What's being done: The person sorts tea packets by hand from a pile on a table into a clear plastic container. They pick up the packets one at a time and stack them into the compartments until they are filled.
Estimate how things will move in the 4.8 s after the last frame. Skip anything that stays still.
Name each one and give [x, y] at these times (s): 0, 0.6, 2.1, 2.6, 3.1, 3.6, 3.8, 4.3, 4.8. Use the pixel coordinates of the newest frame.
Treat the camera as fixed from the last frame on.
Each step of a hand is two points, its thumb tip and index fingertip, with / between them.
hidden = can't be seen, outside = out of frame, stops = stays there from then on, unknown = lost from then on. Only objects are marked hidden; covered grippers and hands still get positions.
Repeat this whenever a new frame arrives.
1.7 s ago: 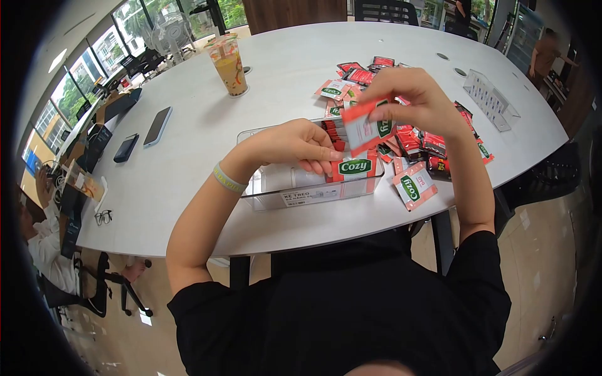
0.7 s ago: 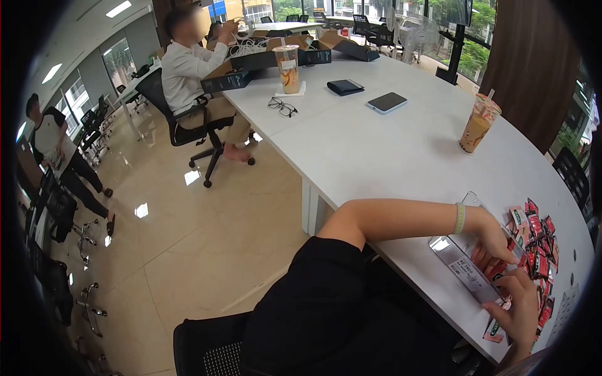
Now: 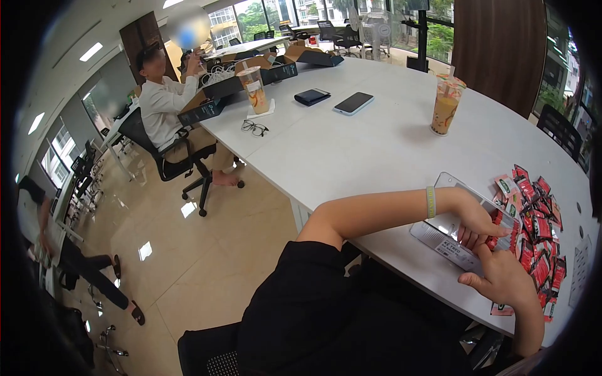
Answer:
red Cozy tea packet: hidden hidden hidden [506, 173] [514, 168] [501, 251] stops
left hand: [508, 233]/[468, 254] [511, 231]/[475, 259] [487, 262]/[461, 235] [487, 262]/[460, 238] [485, 260]/[463, 235] [466, 270]/[455, 252] [469, 269]/[456, 254] [472, 272]/[461, 242] [470, 273]/[461, 241]
right hand: [458, 281]/[482, 256] [481, 271]/[490, 267] [519, 188]/[518, 188] [506, 177]/[509, 168] [513, 172]/[520, 169] [507, 258]/[511, 247] [504, 257]/[506, 248] [528, 223]/[526, 221] [531, 227]/[536, 226]

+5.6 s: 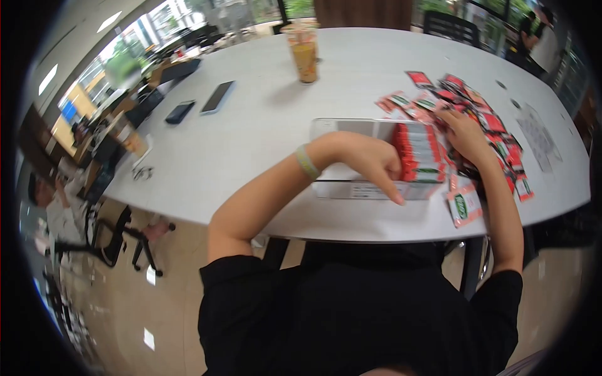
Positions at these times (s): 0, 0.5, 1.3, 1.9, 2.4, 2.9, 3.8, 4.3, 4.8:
red Cozy tea packet: hidden hidden hidden [449, 113] [445, 117] [431, 147] [421, 152] [427, 167] [428, 173]
right hand: [451, 130]/[441, 116] [456, 139]/[452, 136] [454, 114]/[456, 115] [467, 107]/[459, 107] [455, 128]/[459, 94] [444, 149]/[437, 128] [437, 145]/[438, 142] [444, 166]/[452, 160] [432, 195]/[432, 165]

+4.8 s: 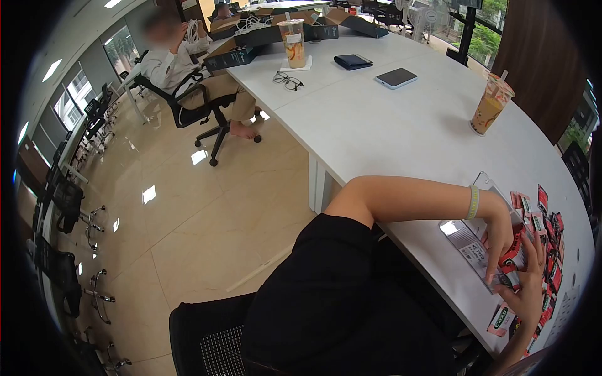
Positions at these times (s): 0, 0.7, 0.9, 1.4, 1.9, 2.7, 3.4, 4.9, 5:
red Cozy tea packet: hidden hidden hidden hidden hidden [549, 293] [569, 256] [512, 273] [513, 272]
left hand: [484, 284]/[478, 257] [484, 285]/[483, 256] [483, 285]/[478, 257] [484, 285]/[479, 251] [487, 285]/[479, 251] [487, 285]/[484, 245] [507, 276]/[495, 248] [489, 279]/[480, 253] [489, 280]/[480, 254]
right hand: [497, 293]/[515, 272] [505, 284]/[508, 259] [503, 286]/[510, 259] [568, 248]/[571, 247] [561, 269]/[562, 272] [548, 298]/[551, 298] [578, 258]/[579, 259] [502, 291]/[513, 274] [509, 288]/[519, 272]

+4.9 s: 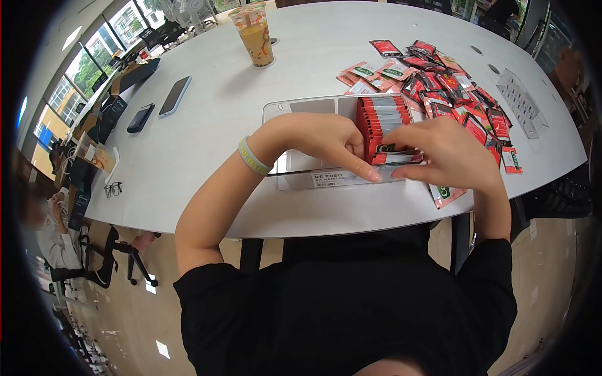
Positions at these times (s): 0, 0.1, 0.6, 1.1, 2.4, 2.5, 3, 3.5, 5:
left hand: [371, 185]/[345, 165] [371, 184]/[345, 166] [372, 184]/[345, 166] [376, 184]/[345, 168] [380, 181]/[354, 164] [380, 183]/[354, 163] [382, 181]/[357, 161] [381, 181]/[356, 162] [333, 102]/[324, 78]
right hand: [403, 177]/[396, 152] [406, 170]/[399, 145] [406, 161]/[401, 136] [403, 164]/[402, 142] [462, 105]/[469, 97] [462, 101]/[469, 96] [456, 97]/[460, 89] [454, 98]/[451, 84] [358, 94]/[350, 87]

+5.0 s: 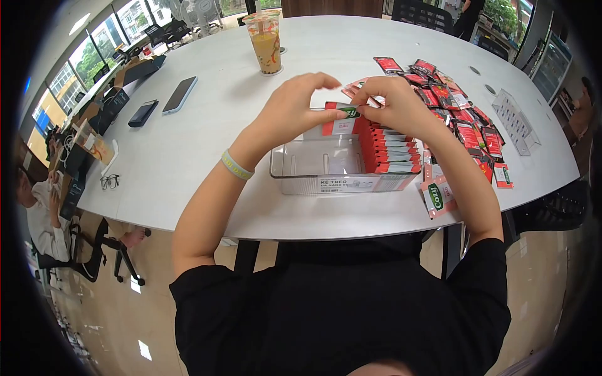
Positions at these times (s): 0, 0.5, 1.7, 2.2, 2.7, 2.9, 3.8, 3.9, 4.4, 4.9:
red Cozy tea packet: hidden hidden [461, 138] [460, 127] [458, 78] [393, 87] [336, 128] [336, 128] [335, 132] [339, 128]
left hand: [342, 113]/[334, 90] [338, 123]/[334, 111] [344, 108]/[339, 109] [343, 109]/[339, 111] [342, 110]/[338, 110] [340, 103]/[337, 107] [329, 127]/[333, 112] [322, 130]/[332, 111] [310, 131]/[320, 120] [320, 130]/[319, 124]
right hand: [364, 107]/[357, 100] [428, 82]/[429, 83] [462, 148]/[465, 130] [461, 132]/[471, 128] [463, 86]/[461, 69] [412, 80]/[403, 67] [347, 123]/[353, 106] [348, 123]/[355, 107] [348, 124]/[354, 110] [387, 97]/[396, 88]

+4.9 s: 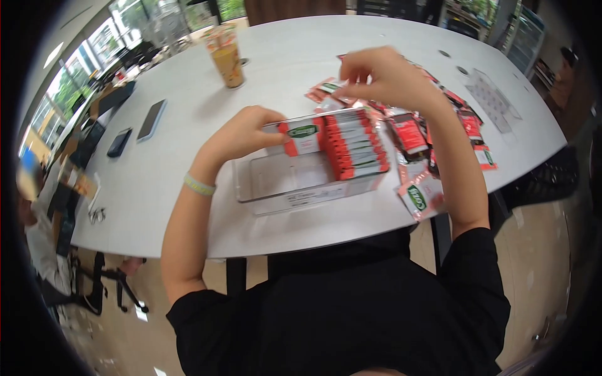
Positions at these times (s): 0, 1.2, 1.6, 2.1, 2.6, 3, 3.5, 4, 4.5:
red Cozy tea packet: hidden [419, 104] [299, 141] stops
left hand: [283, 140]/[283, 134] [295, 133]/[286, 131] [279, 146]/[292, 129] [291, 150]/[280, 132] stops
right hand: [345, 97]/[355, 86] [425, 107]/[428, 96] [306, 139]/[298, 120] [303, 137]/[294, 112] [403, 72]/[411, 72] [382, 94]/[382, 86] [378, 95]/[371, 79] [386, 98]/[373, 84] [395, 94]/[384, 82]

